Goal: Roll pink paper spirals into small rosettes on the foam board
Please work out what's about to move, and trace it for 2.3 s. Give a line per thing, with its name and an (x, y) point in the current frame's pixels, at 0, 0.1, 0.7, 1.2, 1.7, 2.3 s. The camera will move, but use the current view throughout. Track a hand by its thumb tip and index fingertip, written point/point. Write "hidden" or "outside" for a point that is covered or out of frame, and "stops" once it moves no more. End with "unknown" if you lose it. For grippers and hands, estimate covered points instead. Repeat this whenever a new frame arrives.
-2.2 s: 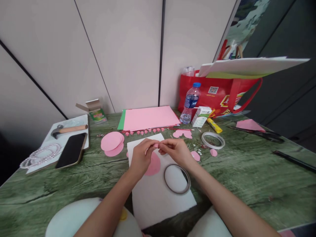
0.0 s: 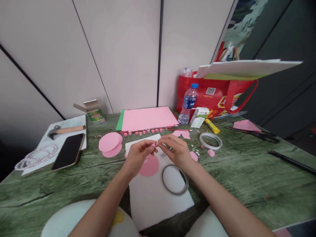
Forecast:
right hand: (161, 145)/(157, 146) (161, 146)/(157, 146) (160, 146)/(157, 145) (157, 150)/(151, 145) (154, 153)/(150, 149) (155, 150)/(153, 150)

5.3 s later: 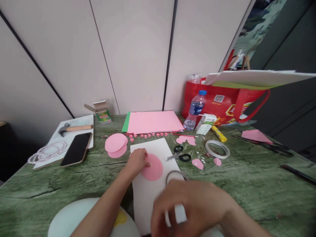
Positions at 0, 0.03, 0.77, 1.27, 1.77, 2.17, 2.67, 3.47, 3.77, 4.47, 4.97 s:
pink paper spiral: (152, 167) (152, 166) (151, 167) (150, 163) (150, 162) (145, 158) (155, 148) (154, 152) (154, 164) stops
left hand: (148, 166)/(147, 158) (148, 166)/(147, 158) (147, 165)/(146, 160) (145, 158)/(147, 158) (140, 153)/(144, 152) (146, 152)/(144, 146) (156, 154)/(155, 143) (152, 145)/(150, 148) (158, 152)/(155, 153) (153, 146)/(153, 150) (155, 147)/(152, 150)

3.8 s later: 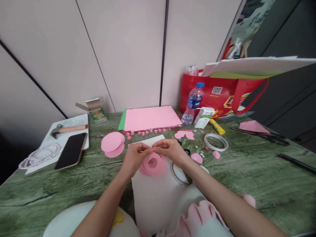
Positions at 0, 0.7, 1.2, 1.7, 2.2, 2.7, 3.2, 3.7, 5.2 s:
left hand: (155, 150)/(153, 151) (150, 144)/(150, 147) (152, 145)/(149, 148) (154, 147)/(151, 151) (151, 145)/(151, 147) stops
right hand: (154, 149)/(153, 148) (154, 145)/(153, 147) (155, 143)/(151, 146) (153, 149)/(155, 150) (155, 146)/(153, 144) (155, 146)/(153, 142) stops

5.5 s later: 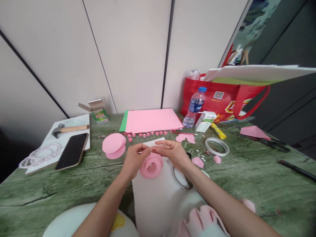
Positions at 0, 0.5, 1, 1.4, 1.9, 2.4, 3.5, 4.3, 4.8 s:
right hand: (157, 150)/(156, 144) (158, 149)/(159, 143) (159, 150)/(156, 142) (159, 150)/(156, 142) (158, 149)/(158, 141) (157, 149)/(160, 144) (159, 147)/(157, 142) (156, 150)/(158, 150) (158, 148)/(157, 147)

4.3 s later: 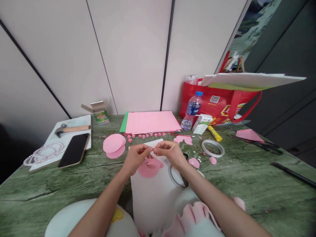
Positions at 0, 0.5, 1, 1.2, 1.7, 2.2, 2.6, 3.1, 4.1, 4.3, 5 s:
pink paper spiral: (151, 163) (150, 162) (149, 162) (149, 162) (149, 163) (149, 162) (149, 161) (149, 160) (149, 157) stops

